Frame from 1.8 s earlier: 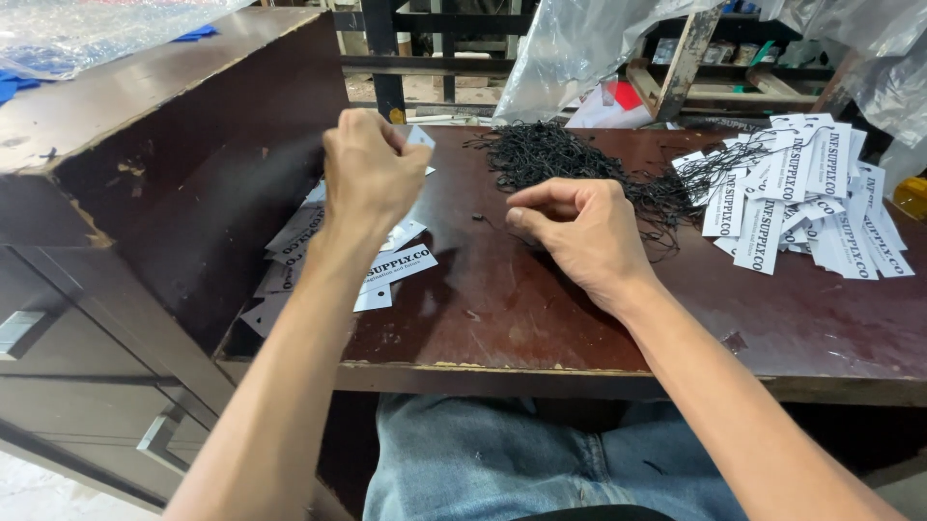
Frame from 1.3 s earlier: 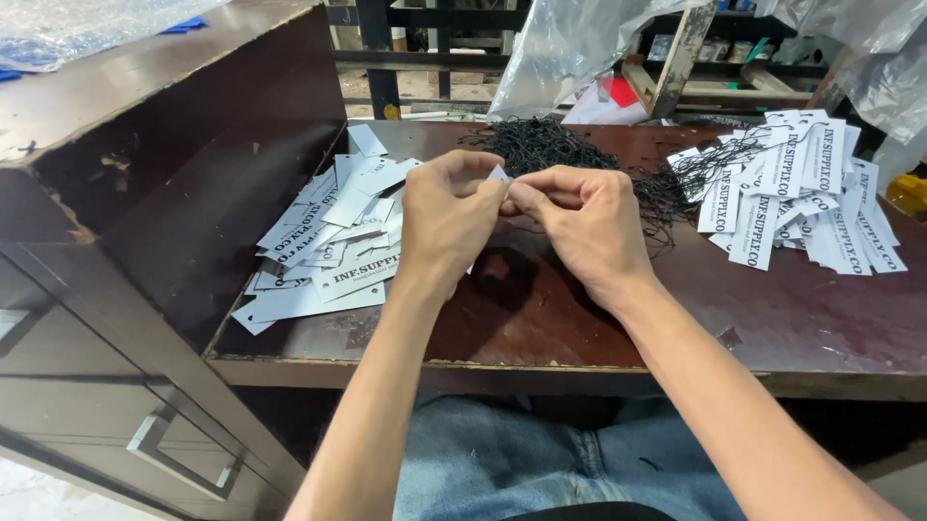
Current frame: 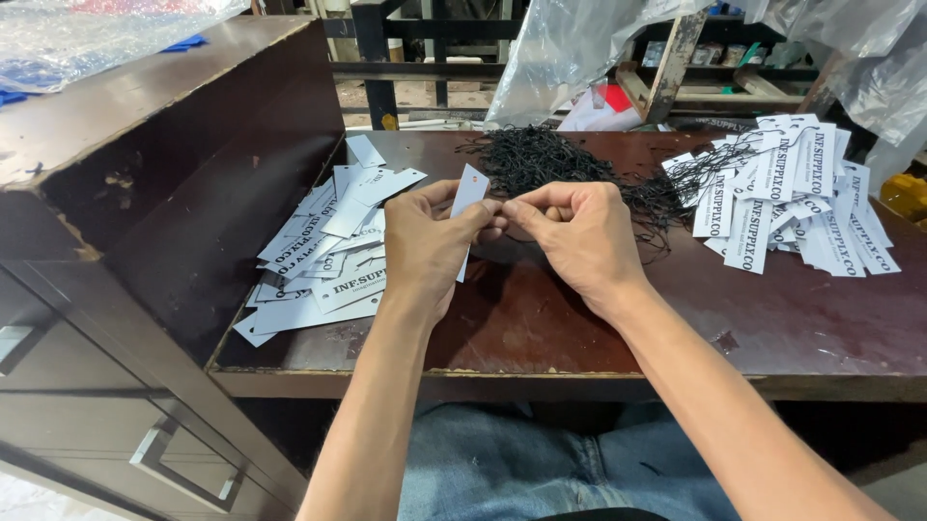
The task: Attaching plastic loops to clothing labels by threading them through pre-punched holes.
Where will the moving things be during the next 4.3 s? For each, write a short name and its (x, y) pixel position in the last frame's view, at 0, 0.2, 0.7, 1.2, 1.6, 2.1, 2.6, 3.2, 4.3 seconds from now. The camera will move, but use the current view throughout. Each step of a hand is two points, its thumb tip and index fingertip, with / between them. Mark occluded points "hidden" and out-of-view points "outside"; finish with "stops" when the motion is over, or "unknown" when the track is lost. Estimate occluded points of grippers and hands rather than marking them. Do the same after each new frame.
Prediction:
white printed clothing label: (468, 210) (473, 212) (481, 227) (488, 233) (488, 233) (489, 233) (489, 230) (519, 238) (521, 226)
thin black tag loop: (503, 220) (515, 208) (522, 199) (518, 196) (511, 194) (511, 194) (510, 198) hidden (481, 196)
left hand: (491, 204)/(487, 187) (499, 206)/(496, 189) (500, 216)/(514, 195) (508, 221)/(517, 198) (510, 224)/(519, 193) (512, 226)/(521, 193) (512, 214)/(513, 196) (506, 206)/(512, 197) (489, 194)/(482, 182)
right hand: (513, 211)/(507, 206) (522, 195)/(514, 197) (530, 179)/(519, 192) (525, 175)/(518, 188) (520, 180)/(516, 191) (521, 178)/(517, 191) (513, 188)/(508, 200) (511, 192)/(499, 202) (513, 196)/(497, 207)

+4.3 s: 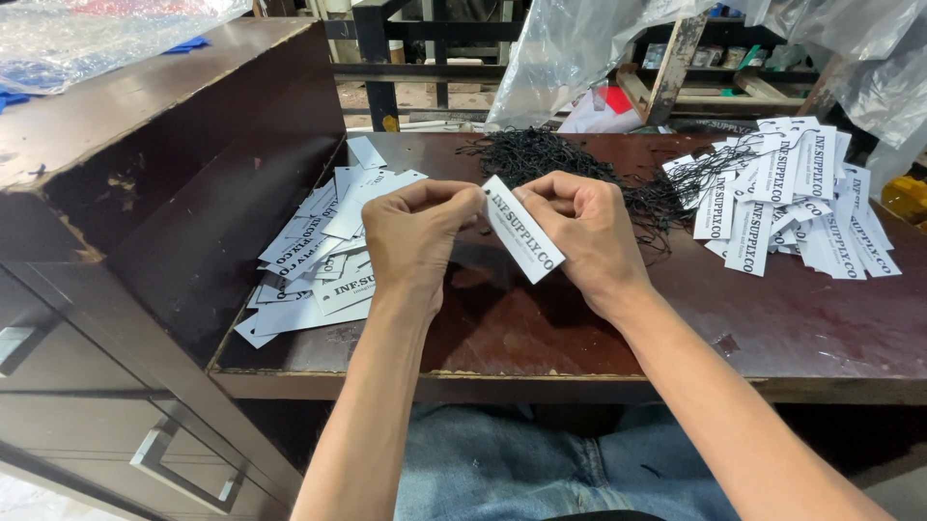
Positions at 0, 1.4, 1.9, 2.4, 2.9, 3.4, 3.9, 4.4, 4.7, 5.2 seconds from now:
white printed clothing label: (521, 229) (482, 191) (494, 187) (501, 182) (514, 172) (602, 124) (830, 133) (837, 152) (827, 155) (824, 160)
thin black tag loop: (482, 198) (412, 168) (405, 183) (412, 197) (457, 153) (593, 145) (701, 139) (789, 134) hidden hidden
left hand: (490, 197)/(483, 184) (382, 166)/(383, 165) (361, 170)/(353, 176) (362, 171)/(356, 172) (398, 170)/(396, 163) (473, 177)/(468, 170) (480, 175)/(483, 188) (476, 176)/(485, 201) stops
right hand: (514, 198)/(498, 210) (518, 201)/(509, 205) (523, 196)/(516, 203) (530, 194)/(520, 202) (542, 190)/(535, 192) (627, 157)/(632, 158) (840, 163)/(842, 170) (839, 184)/(838, 188) (832, 183)/(831, 191) (844, 173)/(848, 176)

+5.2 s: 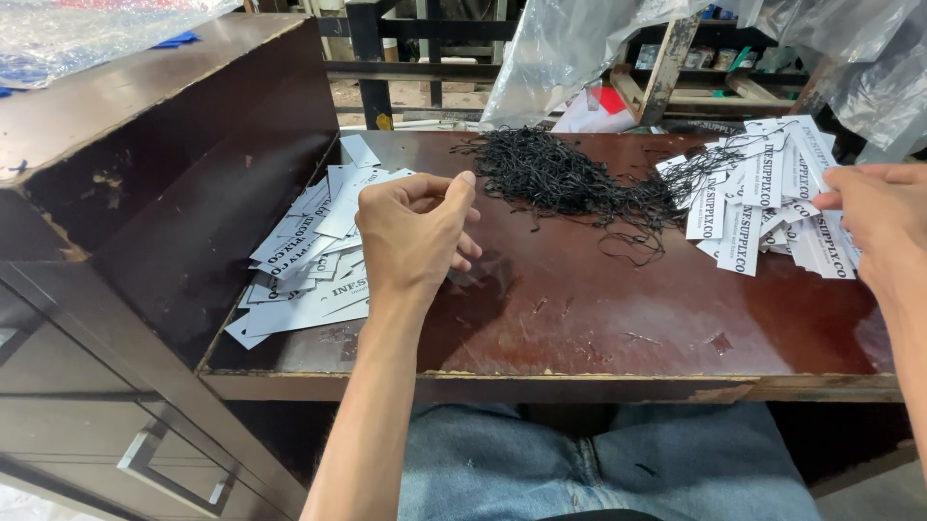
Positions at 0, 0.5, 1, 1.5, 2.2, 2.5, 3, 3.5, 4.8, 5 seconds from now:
thin black tag loop: hidden hidden (598, 223) (529, 211) (519, 225) (530, 200) (519, 198) (511, 225) (514, 242) (528, 238)
left hand: (470, 174)/(481, 201) (459, 180)/(475, 207) (455, 182)/(469, 193) (495, 183)/(513, 201) (518, 193)/(516, 172) (531, 227)/(527, 209) (457, 225)/(463, 211) (451, 205)/(441, 213) (433, 185)/(439, 167) (410, 188)/(399, 162)
right hand: (833, 173)/(838, 176) (699, 165)/(696, 164) (598, 204)/(596, 199) (531, 184)/(521, 179) (505, 206)/(489, 203) (530, 174)/(525, 166) (580, 188)/(582, 180) (577, 239)/(570, 234) (526, 218)/(516, 204) (542, 207)/(535, 200)

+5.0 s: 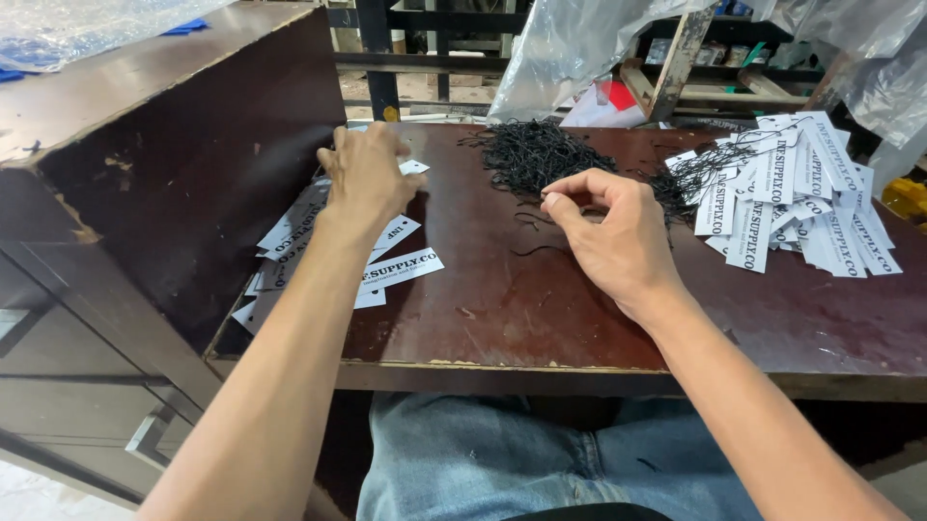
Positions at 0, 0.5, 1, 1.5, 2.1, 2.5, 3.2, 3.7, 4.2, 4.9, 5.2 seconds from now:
thin black tag loop: (535, 232) (528, 229) (528, 228) (528, 231) (548, 218) (554, 200) hidden hidden hidden hidden hidden
white printed clothing label: (411, 168) (395, 162) (414, 139) (479, 169) (527, 215) (523, 230) (529, 233) (528, 230) (540, 241) (543, 240) (520, 207)
left hand: (416, 180)/(406, 154) (380, 172)/(377, 149) (403, 152)/(407, 139) (494, 162)/(494, 143) (531, 210)/(541, 166) (521, 213)/(543, 175) (535, 204)/(533, 188) (534, 206)/(535, 193) (540, 201)/(538, 193) (525, 198)/(523, 184) (493, 177)/(485, 163)
right hand: (549, 200)/(542, 194) (548, 203)/(539, 196) (548, 203)/(539, 196) (548, 205)/(541, 197) (544, 204)/(542, 195) (545, 198)/(543, 196) (549, 196)/(536, 194) (550, 200)/(535, 195) (536, 198)/(533, 194) (526, 198)/(526, 192) (535, 197)/(532, 194)

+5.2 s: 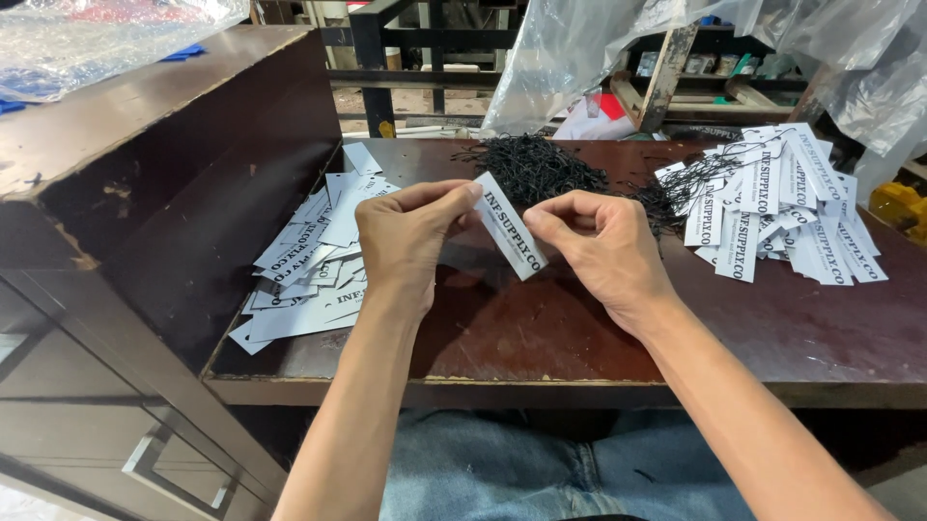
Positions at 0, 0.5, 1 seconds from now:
white printed clothing label: (507, 226) (486, 202) (493, 197)
left hand: (481, 195)/(474, 182) (455, 176)/(442, 167) (426, 168)/(427, 170)

